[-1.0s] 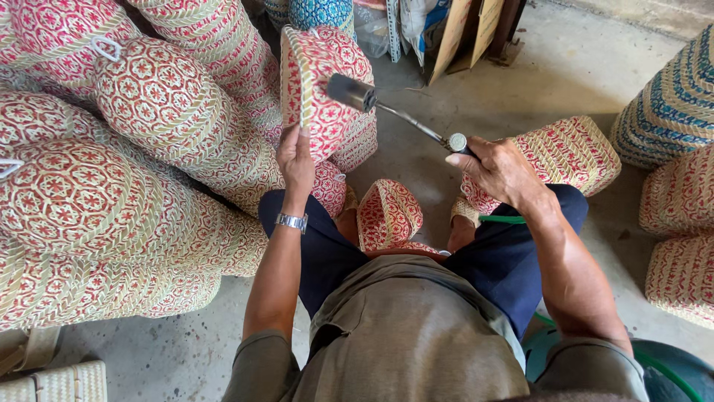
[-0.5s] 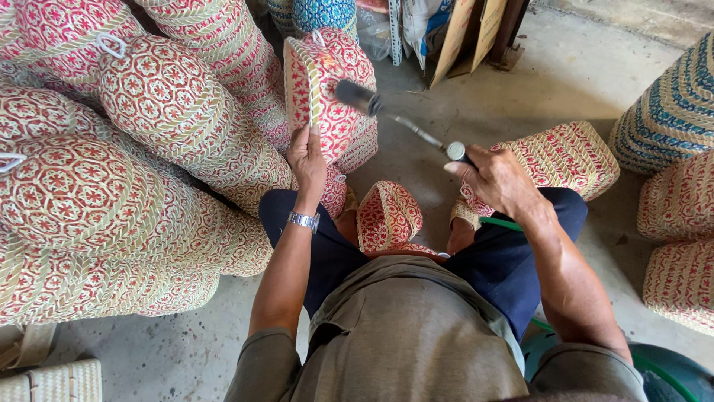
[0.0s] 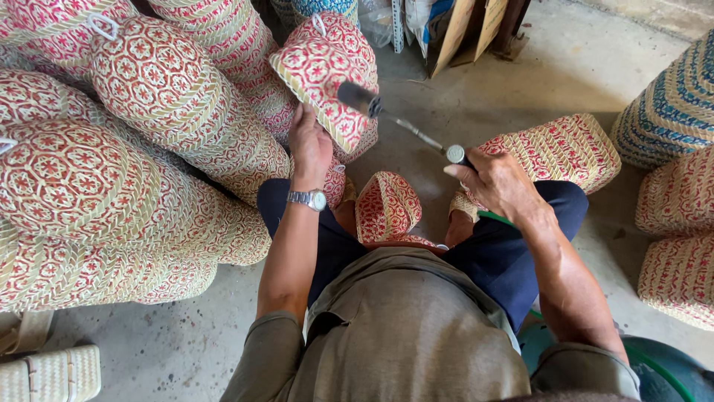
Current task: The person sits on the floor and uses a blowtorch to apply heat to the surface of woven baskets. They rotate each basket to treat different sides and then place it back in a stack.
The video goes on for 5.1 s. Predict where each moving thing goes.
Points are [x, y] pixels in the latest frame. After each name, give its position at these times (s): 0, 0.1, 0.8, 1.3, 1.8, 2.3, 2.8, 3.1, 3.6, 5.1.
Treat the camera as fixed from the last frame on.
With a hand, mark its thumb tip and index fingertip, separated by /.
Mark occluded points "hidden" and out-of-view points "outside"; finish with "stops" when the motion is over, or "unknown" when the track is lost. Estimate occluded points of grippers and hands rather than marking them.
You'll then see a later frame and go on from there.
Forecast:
red and cream square woven basket: [321, 89] [315, 87] [302, 71] [290, 64] [310, 72] [335, 86] [306, 84] [327, 94] [388, 117] [371, 121]
metal blowtorch with green hose: [411, 128] [407, 136] [448, 120] [437, 113] [449, 97] [451, 81] [436, 124] [457, 96] [491, 76] [394, 139]
left hand: [304, 106]/[309, 90] [295, 101]/[298, 84] [256, 94]/[263, 84] [322, 118]/[322, 103] [335, 138]/[341, 122] [353, 155]/[358, 140] [338, 145]/[342, 131] [354, 161]/[361, 142] [423, 182]/[416, 153] [340, 162]/[340, 149]
right hand: [448, 170]/[470, 170] [447, 177]/[469, 175] [479, 159]/[494, 170] [473, 158]/[495, 162] [473, 140]/[495, 144] [466, 127]/[487, 135] [460, 172]/[480, 180] [454, 150]/[469, 168] [455, 133]/[465, 146] [419, 176]/[431, 169]

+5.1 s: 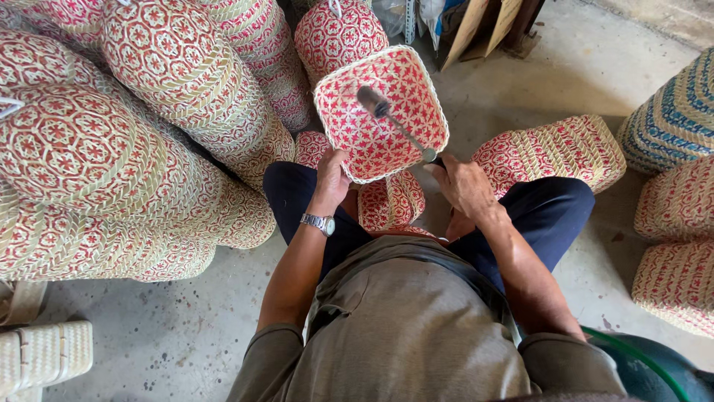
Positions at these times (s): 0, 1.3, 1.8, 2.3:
red and cream square woven basket: [380, 113] [344, 89] [335, 65] [379, 10]
metal blowtorch with green hose: [404, 131] [403, 128] [430, 110] [436, 98]
left hand: [347, 152]/[348, 139] [325, 138]/[305, 118] [320, 117]/[291, 102] [359, 72]/[331, 50]
right hand: [427, 169]/[439, 163] [424, 159]/[437, 153] [450, 146]/[467, 152] [458, 135]/[472, 144]

